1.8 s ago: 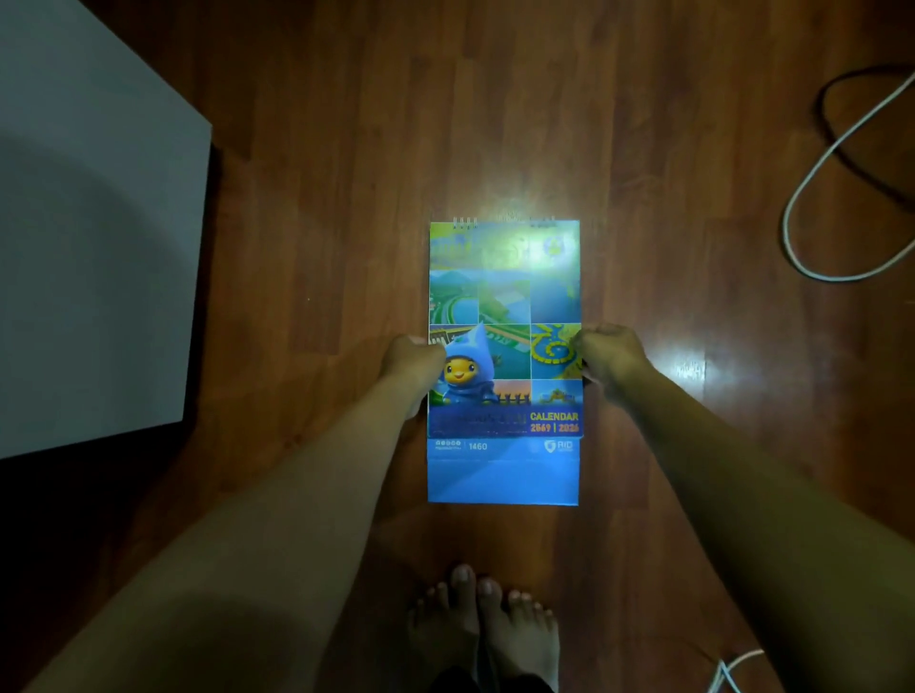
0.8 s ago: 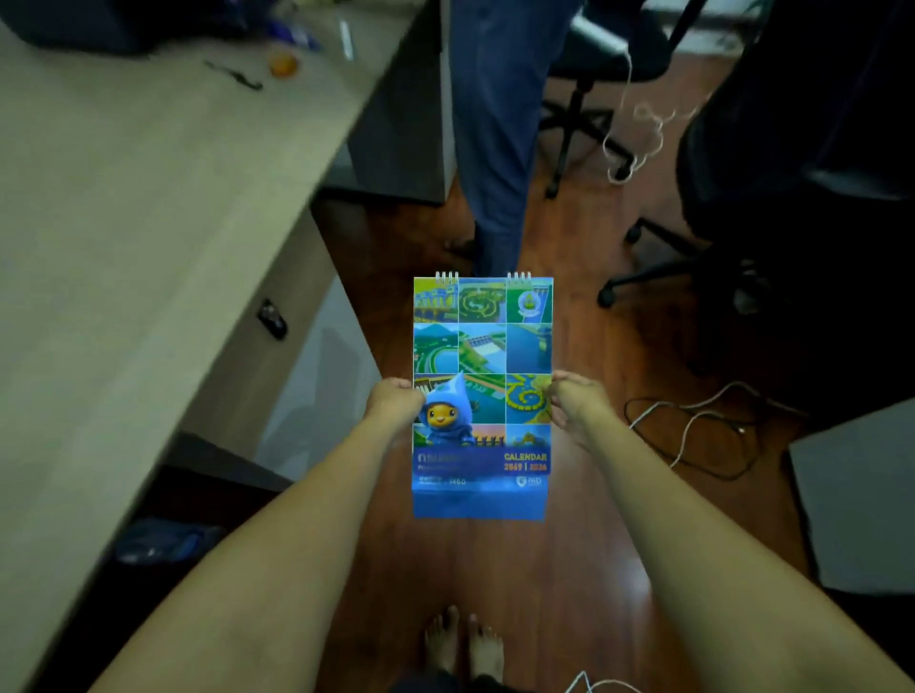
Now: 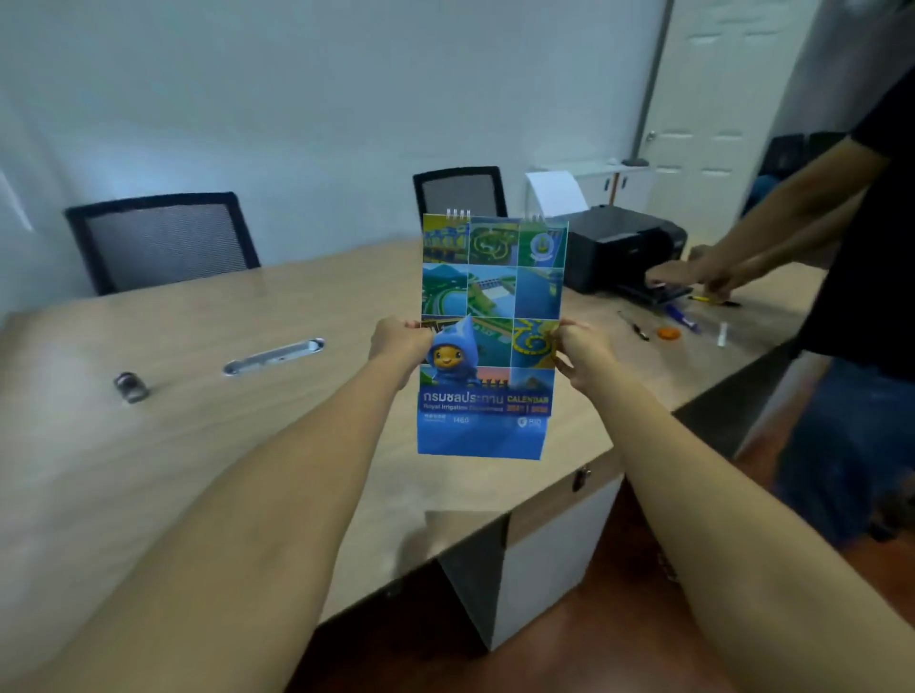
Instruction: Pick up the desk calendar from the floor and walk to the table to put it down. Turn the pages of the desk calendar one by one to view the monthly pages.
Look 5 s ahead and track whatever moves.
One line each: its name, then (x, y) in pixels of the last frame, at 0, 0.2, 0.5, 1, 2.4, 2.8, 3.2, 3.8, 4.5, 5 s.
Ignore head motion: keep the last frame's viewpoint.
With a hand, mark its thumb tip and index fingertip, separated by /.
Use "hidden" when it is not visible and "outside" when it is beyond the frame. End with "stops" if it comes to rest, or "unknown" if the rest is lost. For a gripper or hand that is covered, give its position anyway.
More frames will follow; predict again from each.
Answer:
spiral-bound desk calendar: (489, 337) (366, 332) (247, 356) (224, 377) (229, 374) (233, 381) (232, 381) (232, 383) (235, 392) (230, 392)
left hand: (429, 340)/(421, 341) (303, 342)/(296, 344) (181, 375)/(177, 369) (159, 398)/(145, 389) (187, 357)/(163, 359) (189, 373)/(170, 365) (182, 394)/(144, 397) (184, 401)/(183, 405) (163, 416)/(164, 413) (150, 421)/(156, 417)
right hand: (549, 337)/(546, 315) (424, 327)/(420, 310) (312, 349)/(306, 336) (278, 354)/(278, 343) (274, 349)/(264, 339) (279, 352)/(264, 342) (276, 373)/(307, 348) (273, 384)/(274, 371) (287, 362)/(293, 366) (283, 335)/(292, 340)

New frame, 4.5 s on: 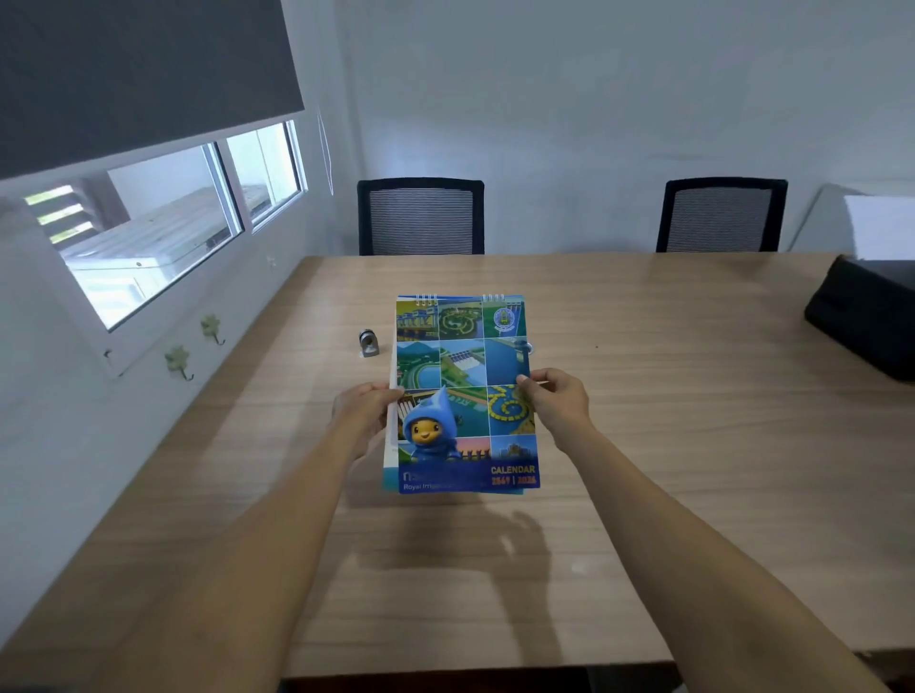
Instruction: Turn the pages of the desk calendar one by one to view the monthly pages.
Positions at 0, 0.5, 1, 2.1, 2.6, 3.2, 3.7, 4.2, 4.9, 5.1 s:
left hand: (401, 393)/(402, 390) (391, 396)/(397, 394) (395, 397)/(400, 396) (404, 391)/(409, 394) (331, 303)/(397, 337) (423, 306)/(413, 272) (422, 311)/(386, 278) (411, 377)/(413, 388) (359, 364)/(400, 420) (345, 315)/(416, 356)
right hand: (517, 376)/(523, 383) (528, 352)/(539, 362) (510, 246)/(500, 243) (541, 361)/(511, 372) (577, 317)/(528, 337) (490, 303)/(506, 268) (501, 309)/(529, 281) (515, 392)/(494, 395) (554, 380)/(522, 406) (565, 345)/(549, 351)

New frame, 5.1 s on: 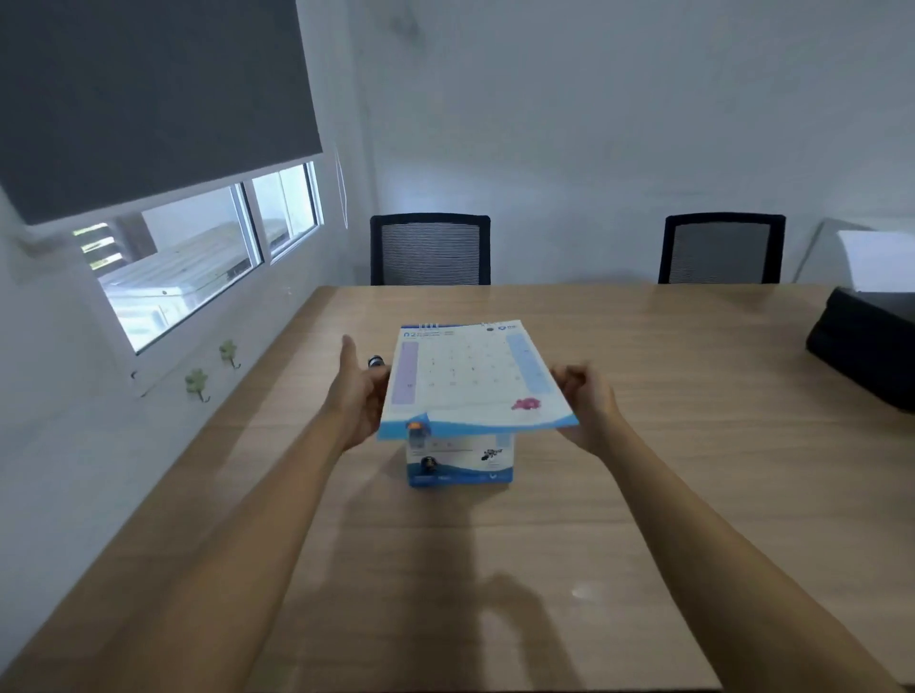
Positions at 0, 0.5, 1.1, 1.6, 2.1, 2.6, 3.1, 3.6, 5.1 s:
left hand: (355, 340)/(420, 379) (433, 318)/(426, 302) (419, 353)/(388, 328) (413, 399)/(427, 405) (396, 400)/(415, 433) (352, 281)/(416, 306) (439, 306)/(430, 323) (408, 349)/(400, 357) (440, 302)/(434, 312)
right hand: (560, 370)/(544, 376) (494, 331)/(497, 300) (508, 351)/(534, 331) (530, 388)/(510, 399) (525, 394)/(511, 413) (564, 301)/(513, 306) (492, 330)/(501, 307) (520, 365)/(516, 370) (483, 326)/(488, 295)

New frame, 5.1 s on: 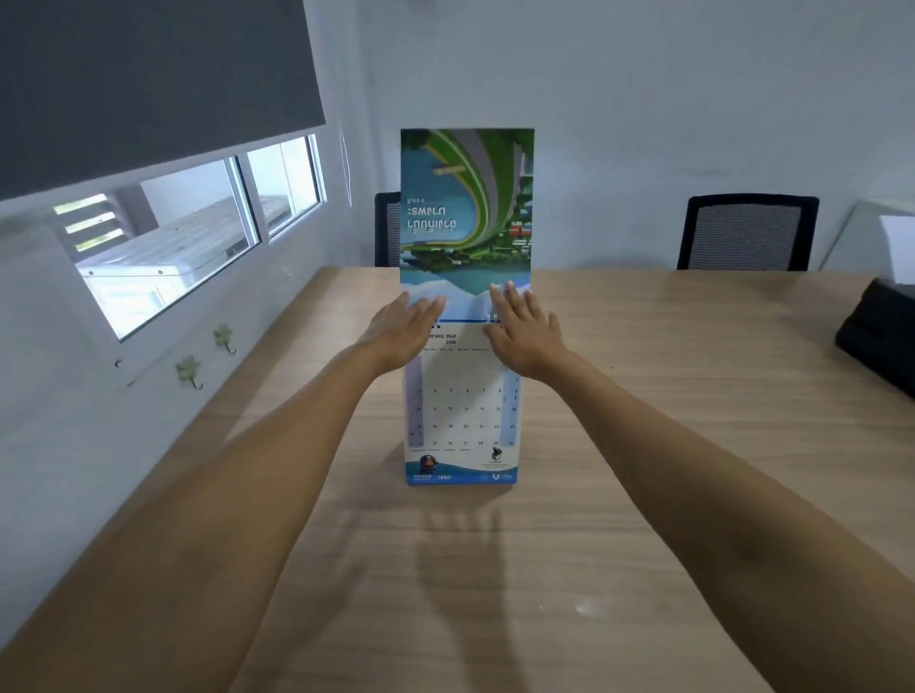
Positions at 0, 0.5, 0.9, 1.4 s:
left hand: (441, 294)/(435, 303) (412, 336)/(377, 326) (420, 371)/(435, 378) (361, 330)/(389, 388)
right hand: (488, 321)/(495, 285) (515, 336)/(538, 323) (509, 392)/(500, 384) (526, 346)/(509, 391)

